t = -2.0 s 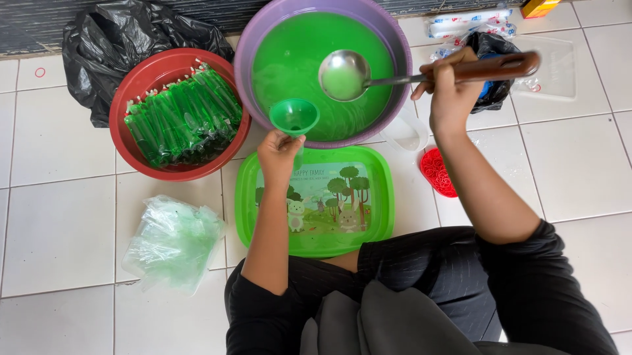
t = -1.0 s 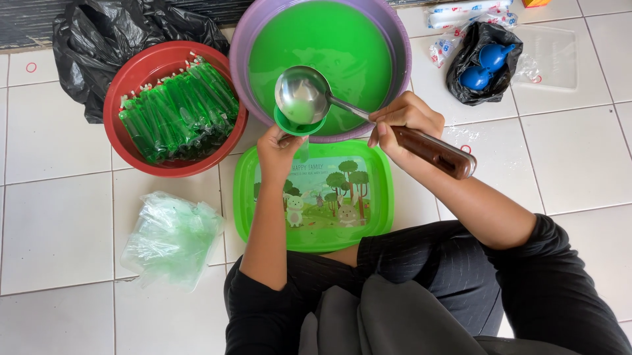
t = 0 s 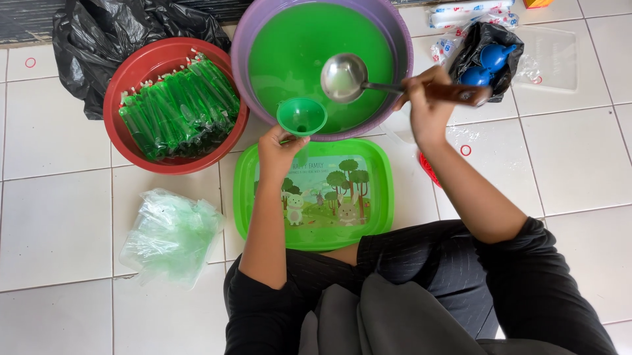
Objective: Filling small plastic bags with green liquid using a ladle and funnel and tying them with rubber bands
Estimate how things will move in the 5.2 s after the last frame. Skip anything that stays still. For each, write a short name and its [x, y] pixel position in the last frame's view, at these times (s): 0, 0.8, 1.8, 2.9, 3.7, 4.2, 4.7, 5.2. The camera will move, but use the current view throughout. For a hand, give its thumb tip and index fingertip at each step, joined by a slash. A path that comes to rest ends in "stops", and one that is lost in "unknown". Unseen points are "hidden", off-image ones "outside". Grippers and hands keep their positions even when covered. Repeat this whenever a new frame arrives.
metal ladle with brown handle: [395, 90] [350, 164] [349, 157] stops
green funnel: [301, 117] [303, 117] [321, 104] [403, 122] [395, 124] stops
narrow plastic bag of green liquid: [300, 160] [303, 160] [313, 159] [315, 153] [329, 149] stops
left hand: [309, 139]/[303, 126] [311, 137]/[300, 125] [323, 145]/[319, 136] [317, 141]/[319, 138] stops
right hand: [412, 78]/[415, 85] [352, 195]/[353, 194] [316, 123]/[331, 119] [414, 123]/[414, 115] [458, 161]/[462, 155] [452, 156]/[455, 154] [465, 150]/[466, 153] [445, 149]/[444, 151]

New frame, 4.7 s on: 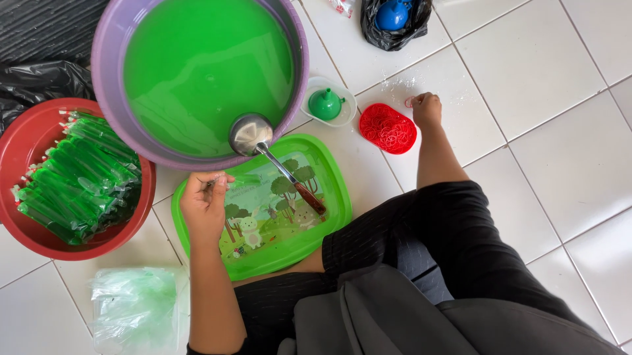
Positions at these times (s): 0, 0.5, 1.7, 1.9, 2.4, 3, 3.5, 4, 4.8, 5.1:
narrow plastic bag of green liquid: [244, 180] [246, 185] [271, 305] [263, 309] [270, 315] [275, 317] [272, 318] outside outside outside
red rubber band: [409, 102] hidden hidden hidden hidden hidden hidden outside hidden hidden
left hand: [222, 178]/[222, 178] [225, 179]/[224, 180] [257, 300]/[249, 296] [263, 311]/[253, 293] [269, 306]/[264, 301] [281, 316]/[274, 310] [269, 320]/[264, 317] outside [228, 301]/[236, 295] outside
right hand: [413, 99]/[416, 101] [386, 114]/[387, 113] [261, 273]/[258, 273] [257, 285]/[256, 279] [276, 275]/[264, 284] [273, 271]/[272, 263] [271, 284]/[271, 276] [291, 259]/[284, 260] [350, 340]/[342, 330] [299, 251]/[302, 253]

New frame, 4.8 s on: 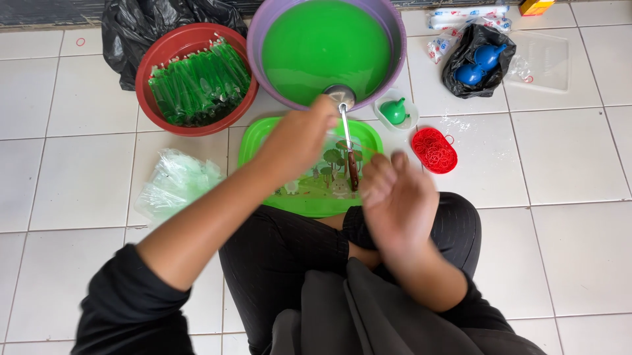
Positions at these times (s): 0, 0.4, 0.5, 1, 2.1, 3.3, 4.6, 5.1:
narrow plastic bag of green liquid: [359, 213] [392, 236] [322, 184] [366, 176] [324, 192] [332, 205] [349, 224] [341, 186]
left hand: [334, 120]/[335, 126] [369, 152]/[379, 156] [362, 134]/[373, 135] [378, 135]/[380, 137] [336, 157]/[340, 161] [350, 176]/[345, 176] [323, 193]/[317, 195] [342, 179]/[347, 156]
right hand: [401, 172]/[394, 173] [359, 158]/[360, 160] [396, 137]/[400, 142] [406, 168]/[405, 184] [366, 166]/[371, 169] [334, 184]/[388, 130] [342, 207]/[338, 205] [347, 174]/[345, 179]

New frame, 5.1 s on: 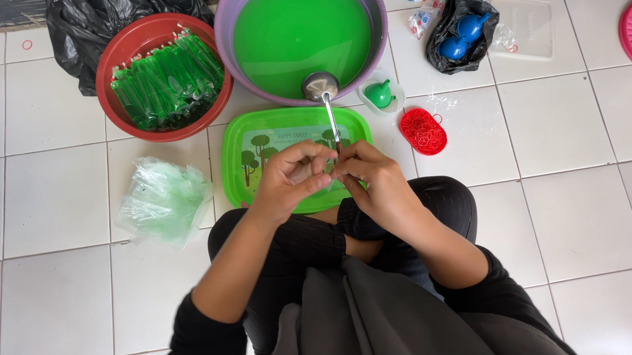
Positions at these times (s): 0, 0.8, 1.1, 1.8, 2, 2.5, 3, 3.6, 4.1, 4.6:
narrow plastic bag of green liquid: [333, 187] [337, 180] [332, 194] [328, 217] [340, 217] [350, 183] [328, 175] [332, 191] [330, 204] [332, 190]
red rubber band: hidden hidden hidden hidden hidden [354, 142] [356, 145] [352, 170] hidden hidden
left hand: [333, 181]/[336, 155] [325, 162]/[321, 125] [337, 166]/[340, 134] [336, 209]/[349, 168] [336, 193]/[347, 171] [339, 166]/[346, 160] [347, 167]/[331, 156] [341, 174]/[353, 166] [337, 178]/[331, 192] [302, 181]/[328, 166]
right hand: [337, 174]/[336, 179] [342, 168]/[339, 166] [338, 179]/[346, 179] [330, 200]/[351, 187] [335, 196]/[369, 199] [366, 153]/[346, 126] [353, 165]/[341, 139] [342, 175]/[350, 167] [342, 194]/[351, 185] [338, 194]/[343, 187]

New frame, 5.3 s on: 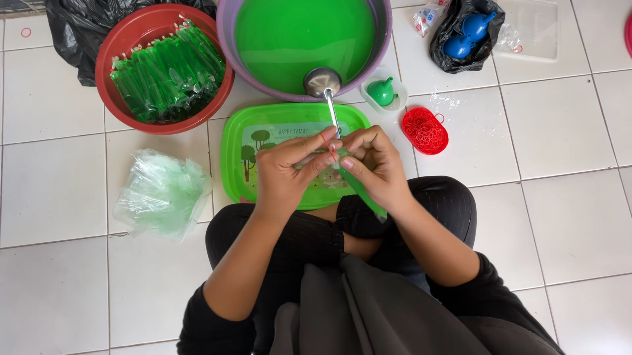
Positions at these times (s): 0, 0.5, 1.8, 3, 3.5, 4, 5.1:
narrow plastic bag of green liquid: [360, 189] [318, 212] [333, 179] [264, 141] [243, 142] stops
red rubber band: [334, 152] [345, 165] [353, 142] hidden [247, 118] stops
left hand: [335, 153]/[334, 128] [349, 178]/[353, 154] [355, 162]/[328, 130] [276, 170]/[275, 154] [283, 152]/[268, 144] [279, 153]/[266, 145] [165, 192]/[167, 195]
right hand: [342, 158]/[350, 149] [338, 167]/[351, 169] [356, 141]/[352, 132] [269, 168]/[266, 157] [256, 158]/[250, 148] [261, 158]/[254, 149] [252, 177]/[244, 180]

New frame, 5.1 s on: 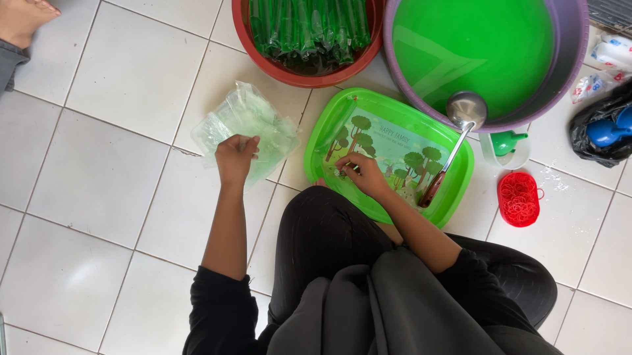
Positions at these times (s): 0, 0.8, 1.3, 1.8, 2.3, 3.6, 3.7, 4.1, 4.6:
green funnel: [505, 142] [505, 142] [503, 134] [565, 118] [518, 132] [482, 135] [482, 134] [484, 133] [489, 131]
empty clear plastic bag: [253, 150] [460, 145] [462, 139] [467, 143] [470, 168] [462, 174] [460, 174] [459, 174] [458, 169]
left hand: [257, 140]/[257, 144] [469, 150]/[465, 138] [466, 143]/[456, 138] [475, 148]/[465, 135] [480, 168]/[474, 153] [474, 158]/[469, 149] [472, 157]/[465, 150] [468, 156]/[460, 152] [466, 153]/[465, 149]
right hand: [346, 166]/[337, 166] [463, 160]/[474, 153] [511, 137]/[521, 125] [565, 135]/[565, 137] [506, 154]/[537, 115] [476, 153]/[504, 140] [476, 152]/[504, 144] [486, 156]/[506, 150] [488, 152]/[509, 148]

